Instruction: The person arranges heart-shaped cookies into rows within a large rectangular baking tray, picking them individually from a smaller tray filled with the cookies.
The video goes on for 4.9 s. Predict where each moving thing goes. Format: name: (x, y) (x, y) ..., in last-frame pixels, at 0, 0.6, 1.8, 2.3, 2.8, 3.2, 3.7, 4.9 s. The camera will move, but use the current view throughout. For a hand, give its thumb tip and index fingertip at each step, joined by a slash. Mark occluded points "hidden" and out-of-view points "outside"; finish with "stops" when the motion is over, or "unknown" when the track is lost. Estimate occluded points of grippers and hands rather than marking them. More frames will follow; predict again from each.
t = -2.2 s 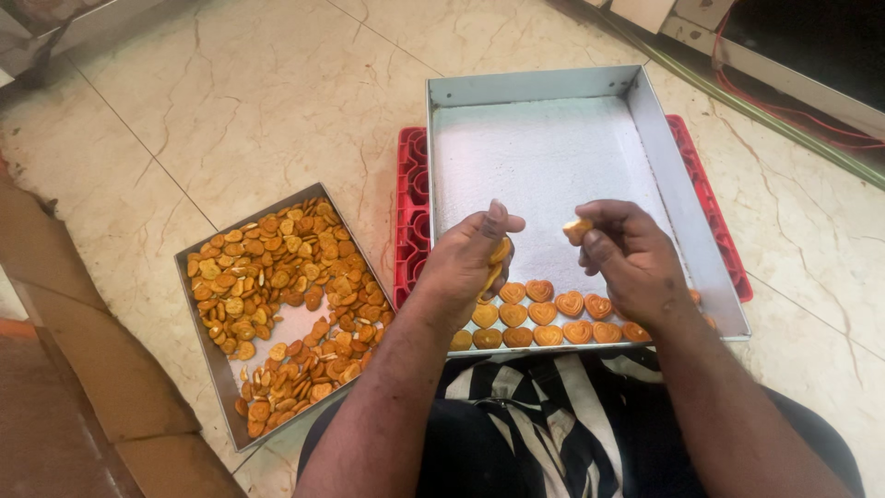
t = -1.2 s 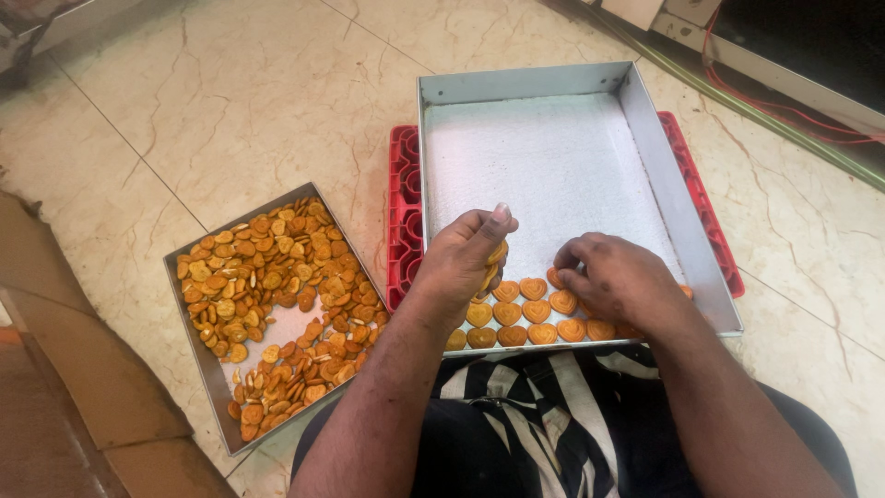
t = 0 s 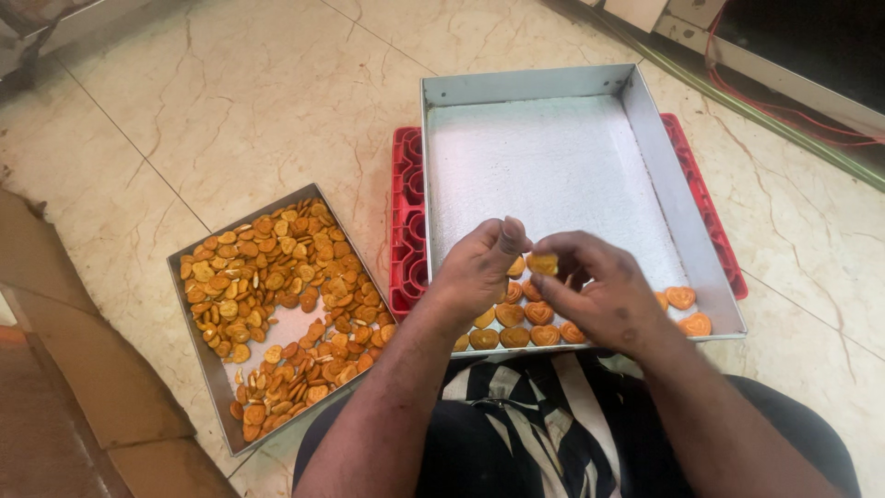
heart-shaped cookie: (543, 263) (585, 281) hidden (585, 281) stops
heart-shaped cookie: hidden hidden (537, 263) (615, 245) (609, 284) stops
handful of cookies: (512, 270) (508, 264) hidden hidden hidden (502, 288) (494, 288) hidden
left hand: (513, 222)/(527, 249) (515, 212)/(521, 251) (528, 225)/(532, 237) (537, 230)/(531, 239) (534, 227)/(533, 251) (494, 210)/(519, 239) (446, 211)/(502, 229) (532, 244)/(544, 248)
right hand: (538, 282)/(541, 255) (592, 275)/(596, 270) (527, 278)/(545, 260) (631, 249)/(628, 242) (615, 280)/(617, 276) (613, 280)/(612, 272) (511, 332)/(514, 300) (544, 302)/(551, 279)

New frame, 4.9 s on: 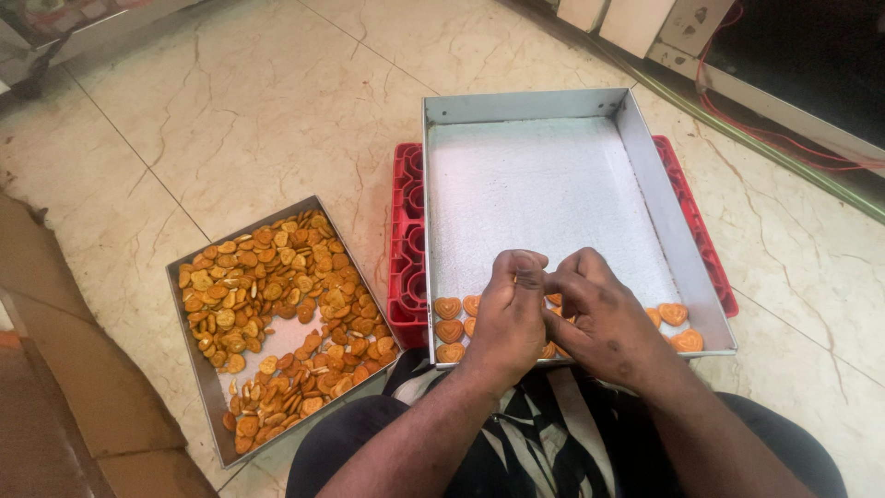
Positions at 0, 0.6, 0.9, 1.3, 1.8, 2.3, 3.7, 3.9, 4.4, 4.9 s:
heart-shaped cookie: hidden (674, 239) (634, 291) stops
heart-shaped cookie: hidden hidden hidden hidden hidden hidden (655, 270) (645, 257) (644, 266) (654, 287)
handful of cookies: hidden (498, 280) (503, 282) (499, 296) (490, 288) (508, 287) (516, 286) stops
left hand: (525, 258)/(538, 262) (479, 233)/(511, 255) (487, 235)/(516, 258) (491, 235)/(516, 258) (459, 231)/(499, 250) (482, 237)/(522, 261) (507, 240)/(536, 271) stops
right hand: (537, 315)/(544, 292) (683, 250)/(677, 231) (632, 291)/(636, 284) (627, 291)/(623, 283) (613, 288)/(609, 272) (510, 335)/(514, 301) (660, 279)/(663, 266) (668, 260)/(656, 242) (658, 272)/(653, 256) (669, 292)/(670, 277)

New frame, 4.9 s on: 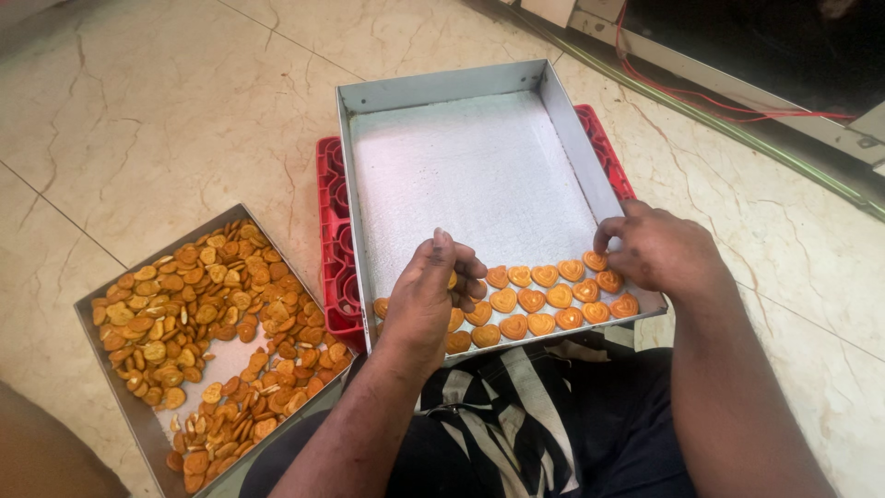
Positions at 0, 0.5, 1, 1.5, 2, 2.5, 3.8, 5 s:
heart-shaped cookie: hidden hidden hidden hidden hidden hidden (393, 267) (387, 288)
handful of cookies: hidden hidden hidden hidden hidden (183, 319) (330, 281) (336, 276)
left hand: (441, 231)/(471, 257) (141, 288)/(121, 311) (262, 358)/(212, 341) (243, 315)/(192, 297) (254, 347)/(239, 341) (142, 294)/(151, 299) (287, 233)/(328, 237) (269, 238)/(333, 221)
right hand: (609, 263)/(609, 248) (584, 230)/(594, 199) (583, 216)/(596, 198) (595, 232)/(602, 220) (580, 220)/(583, 214) (572, 220)/(581, 212) (393, 268)/(400, 268) (392, 283)/(396, 276)

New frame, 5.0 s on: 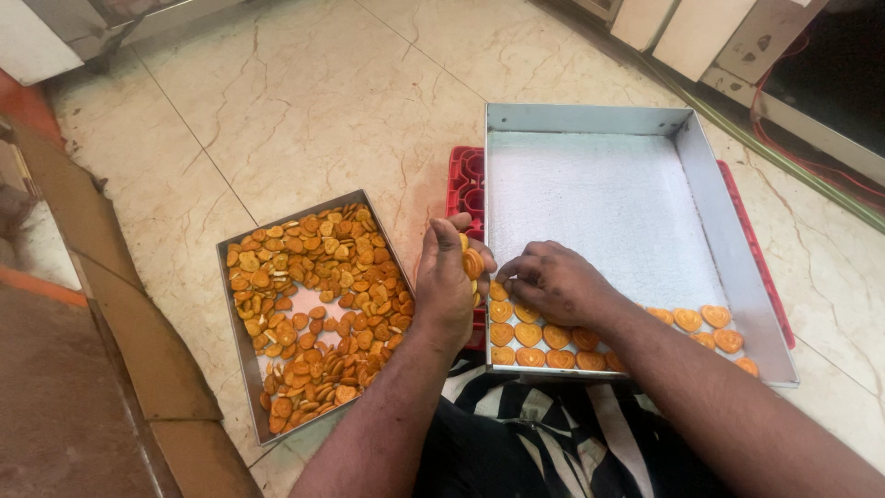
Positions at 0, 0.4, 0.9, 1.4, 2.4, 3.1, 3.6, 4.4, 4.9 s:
heart-shaped cookie: hidden (488, 268) (505, 277) (528, 269) (524, 288) stops
heart-shaped cookie: hidden hidden hidden hidden hidden (507, 272) (560, 277) (557, 289) (553, 290)
left hand: (435, 219)/(472, 218) (462, 237)/(481, 223) (479, 234)/(488, 237) (456, 215)/(477, 232) (460, 218)/(482, 235) (530, 274)/(504, 218) (514, 252)/(506, 233) (516, 249)/(512, 239) (519, 247)/(512, 244)
right hand: (507, 286)/(507, 282) (505, 269)/(501, 245) (505, 295)/(496, 270) (527, 270)/(539, 263) (526, 282)/(533, 281) (518, 281)/(518, 273) (556, 280)/(557, 271) (559, 288)/(578, 285) (553, 294)/(553, 286)

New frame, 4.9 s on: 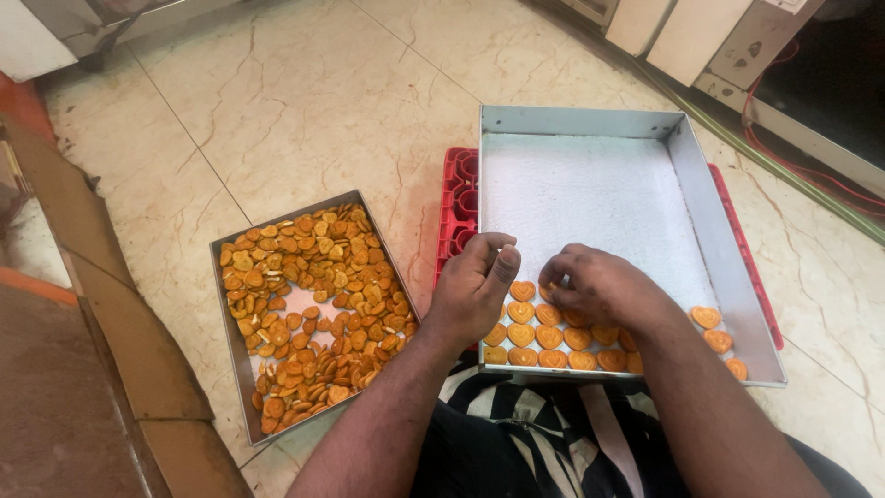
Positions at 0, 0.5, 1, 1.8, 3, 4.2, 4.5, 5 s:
heart-shaped cookie: hidden hidden (546, 272) (605, 268) (568, 297) stops
heart-shaped cookie: hidden hidden hidden hidden hidden (608, 287) (636, 260) (598, 283)
left hand: (514, 248)/(508, 246) (513, 249)/(510, 249) (548, 236)/(536, 225) (569, 230)/(566, 258) (536, 220)/(536, 243) (572, 240)/(571, 269) (551, 230)/(552, 252) (568, 243)/(565, 260)
right hand: (547, 296)/(548, 288) (594, 272)/(586, 263) (594, 296)/(591, 262) (610, 280)/(623, 279) (578, 300)/(581, 287) (602, 303)/(604, 282) (630, 266)/(661, 255) (602, 289)/(604, 284)

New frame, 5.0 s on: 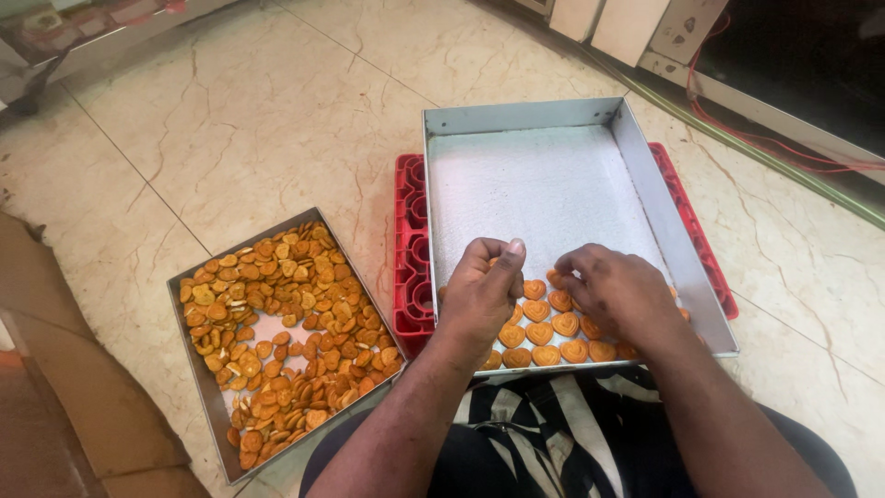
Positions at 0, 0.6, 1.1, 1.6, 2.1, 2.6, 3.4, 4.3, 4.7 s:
heart-shaped cookie: hidden hidden hidden hidden hidden hidden (527, 331) (588, 272) (583, 280)
handful of cookies: hidden hidden hidden (506, 274) (506, 273) (503, 270) (502, 272) (477, 269) (477, 268)
left hand: (518, 242)/(519, 258) (517, 242)/(520, 260) (511, 234)/(517, 259) (491, 229)/(517, 254) (490, 227)/(517, 253) (487, 226)/(515, 251) (462, 236)/(505, 246) (465, 230)/(474, 237) (463, 229)/(474, 239)
right hand: (561, 282)/(564, 275) (566, 285)/(560, 276) (562, 289)/(564, 281) (568, 286)/(564, 280) (566, 292)/(562, 281) (565, 293)/(562, 284) (527, 350)/(539, 309) (595, 273)/(592, 251) (594, 289)/(587, 278)

